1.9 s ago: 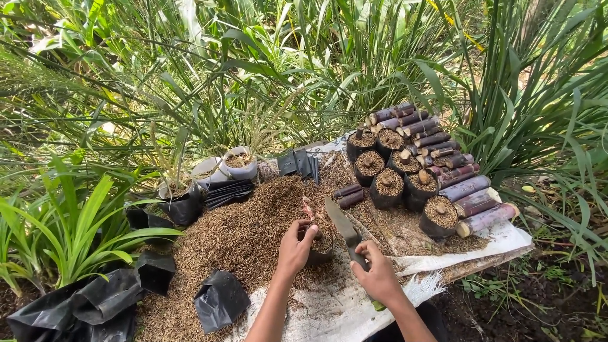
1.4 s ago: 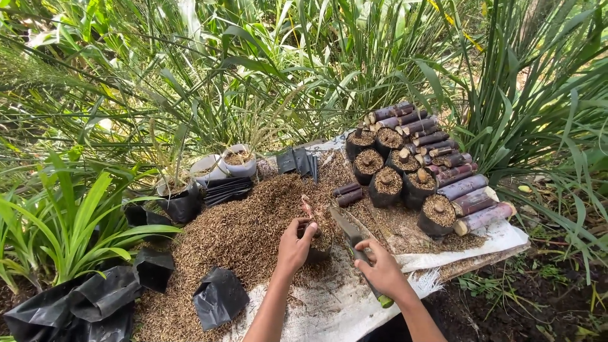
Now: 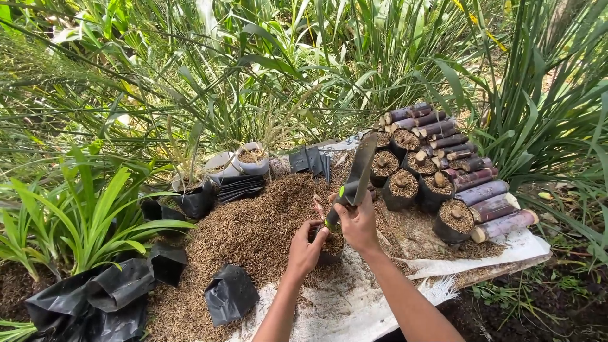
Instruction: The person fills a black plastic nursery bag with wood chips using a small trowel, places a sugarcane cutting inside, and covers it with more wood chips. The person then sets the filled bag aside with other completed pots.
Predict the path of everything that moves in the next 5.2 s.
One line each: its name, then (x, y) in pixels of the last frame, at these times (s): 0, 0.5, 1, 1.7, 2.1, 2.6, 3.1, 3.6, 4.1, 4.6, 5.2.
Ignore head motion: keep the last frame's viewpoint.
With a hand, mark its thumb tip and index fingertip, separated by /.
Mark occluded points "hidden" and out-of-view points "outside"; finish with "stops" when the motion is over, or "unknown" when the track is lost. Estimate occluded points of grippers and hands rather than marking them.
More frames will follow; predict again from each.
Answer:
garden trowel with black and green handle: (349, 193) (352, 199) (358, 211) (357, 223) (354, 223) (360, 224) (356, 231) (349, 233) (335, 225) (333, 220) (333, 216)
left hand: (328, 232)/(324, 225) (329, 230)/(323, 225) (330, 230)/(324, 226) (328, 227)/(323, 225) (326, 225)/(322, 225) (318, 228)/(320, 217) (336, 268)/(321, 220) (336, 264)/(322, 226) (340, 263)/(324, 226) stops
right hand: (334, 202)/(344, 189) (340, 209)/(347, 197) (345, 224)/(351, 210) (342, 235)/(347, 219) (337, 239)/(346, 216) (341, 242)/(343, 224) (337, 246)/(338, 227) (329, 246)/(330, 227) (322, 235)/(325, 227) (320, 233)/(322, 226) (319, 230)/(320, 219)

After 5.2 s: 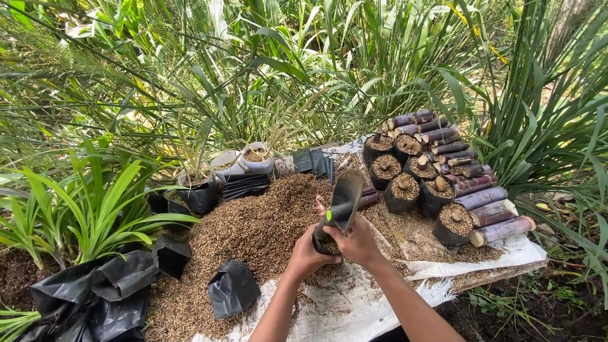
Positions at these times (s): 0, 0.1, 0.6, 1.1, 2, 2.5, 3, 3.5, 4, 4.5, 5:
garden trowel with black and green handle: (337, 215) (336, 214) (342, 204) (356, 200) (370, 210) (375, 215) (376, 221) (368, 230) (402, 220) (370, 253) (352, 245)
black nursery bag with wood chips and sugarcane cutting: (327, 243) (327, 243) (328, 242) (330, 242) (330, 242) (330, 241) (330, 240) (330, 241) (332, 241) (325, 246) (321, 257)
left hand: (344, 260)/(327, 227) (344, 260)/(327, 226) (344, 261)/(328, 226) (345, 263)/(326, 227) (343, 264)/(326, 227) (344, 263)/(327, 226) (344, 263)/(326, 226) (343, 263)/(325, 223) (345, 257)/(323, 224) (343, 260)/(317, 228) (338, 269)/(312, 238)
right hand: (323, 228)/(324, 217) (322, 228)/(323, 217) (326, 221)/(328, 209) (339, 214)/(341, 203) (353, 222)/(359, 210) (355, 227)/(359, 215) (355, 234)/(356, 223) (348, 245)/(350, 226) (393, 241)/(391, 240) (376, 266)/(373, 275) (356, 267)/(353, 265)

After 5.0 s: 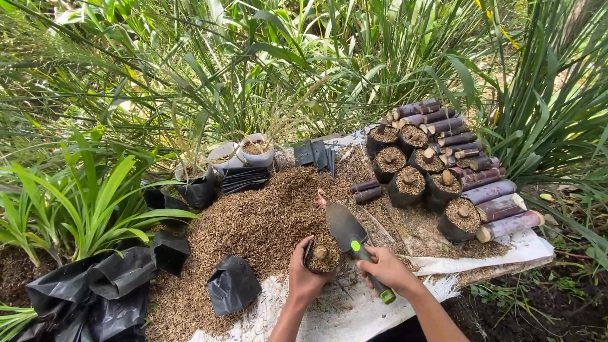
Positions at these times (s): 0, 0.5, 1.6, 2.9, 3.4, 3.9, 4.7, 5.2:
garden trowel with black and green handle: (354, 244) (363, 243) (377, 239) (368, 239) (379, 231) (382, 238) (358, 187) (340, 195)
left hand: (340, 268)/(313, 236) (340, 274)/(312, 243) (338, 275)/(312, 245) (341, 271)/(319, 248) (342, 274)/(313, 244) (340, 272)/(318, 241) (342, 270)/(309, 239) (342, 272)/(308, 242)
right hand: (358, 267)/(355, 264) (374, 265)/(373, 268) (392, 258)/(382, 243) (397, 255)/(378, 233) (406, 248)/(390, 226) (406, 256)/(393, 233) (348, 215)/(347, 204) (325, 219)/(326, 203)

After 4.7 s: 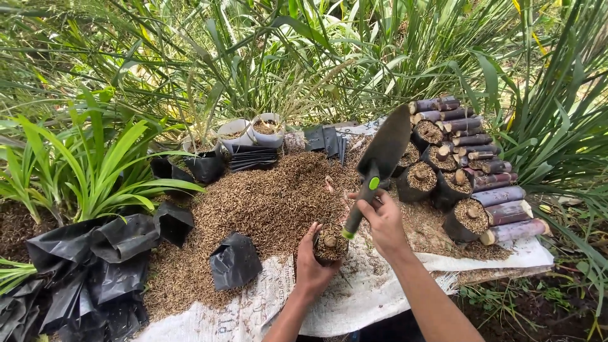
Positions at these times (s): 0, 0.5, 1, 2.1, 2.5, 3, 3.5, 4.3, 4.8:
garden trowel with black and green handle: (373, 176) (352, 183) (333, 197) (331, 224) (341, 217) (346, 206) (357, 209) (369, 236) (347, 246)
left hand: (345, 257)/(316, 223) (344, 259)/(313, 226) (343, 256)/(325, 234) (337, 248)/(328, 240) (344, 253)/(331, 235) (345, 258)/(320, 227) stops
right hand: (359, 202)/(359, 192) (335, 205)/(337, 189) (321, 222)/(323, 203) (320, 248)/(325, 223) (325, 238)/(330, 216) (333, 225)/(339, 202) (342, 228)/(348, 209) (350, 253)/(358, 232) (335, 263)/(343, 240)

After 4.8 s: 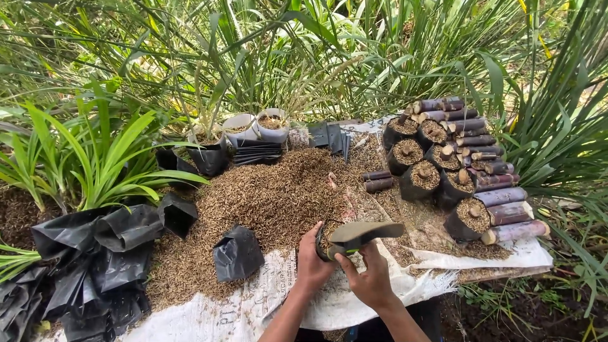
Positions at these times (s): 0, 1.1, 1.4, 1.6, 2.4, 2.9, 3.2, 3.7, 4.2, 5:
garden trowel with black and green handle: (351, 241) (354, 243) (401, 213) (378, 209) (370, 217) stops
right hand: (338, 258)/(347, 235) (337, 255)/(345, 232) (379, 229)/(383, 219) (375, 232)/(377, 225) (334, 252)/(332, 234) (330, 250)/(329, 236) (323, 265)/(338, 220) (322, 261)/(334, 229) (323, 256)/(326, 240) (320, 260)/(335, 210)

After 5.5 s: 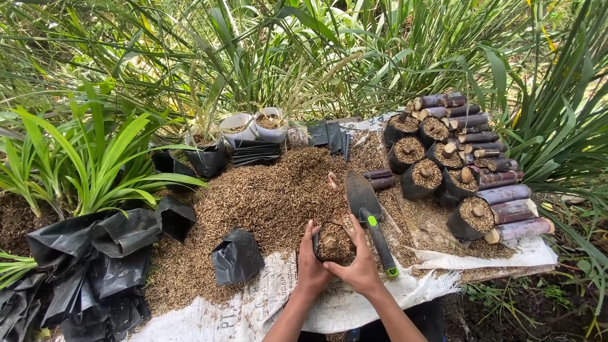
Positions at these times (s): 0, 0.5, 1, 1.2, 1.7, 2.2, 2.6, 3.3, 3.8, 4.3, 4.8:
black nursery bag with wood chips and sugarcane cutting: (333, 243) (327, 242) (353, 236) (375, 233) (430, 225) (437, 216) (438, 214) (440, 211) (440, 213) stops
left hand: (345, 256)/(313, 225) (346, 254)/(307, 221) (370, 253)/(331, 212) (393, 252)/(354, 206) (441, 258)/(412, 199) (434, 234)/(425, 197) (434, 229)/(425, 198) (435, 228)/(427, 196) (435, 229)/(424, 198) (437, 231)/(425, 198) (437, 230)/(414, 194)
right hand: (323, 264)/(353, 215) (340, 270)/(349, 227) (355, 264)/(372, 225) (374, 262)/(393, 225) (410, 240)/(447, 224) (430, 233)/(457, 218) (425, 249)/(446, 236) (434, 252)/(444, 235) (463, 252)/(473, 251) (463, 257)/(465, 254) (460, 257)/(468, 251)

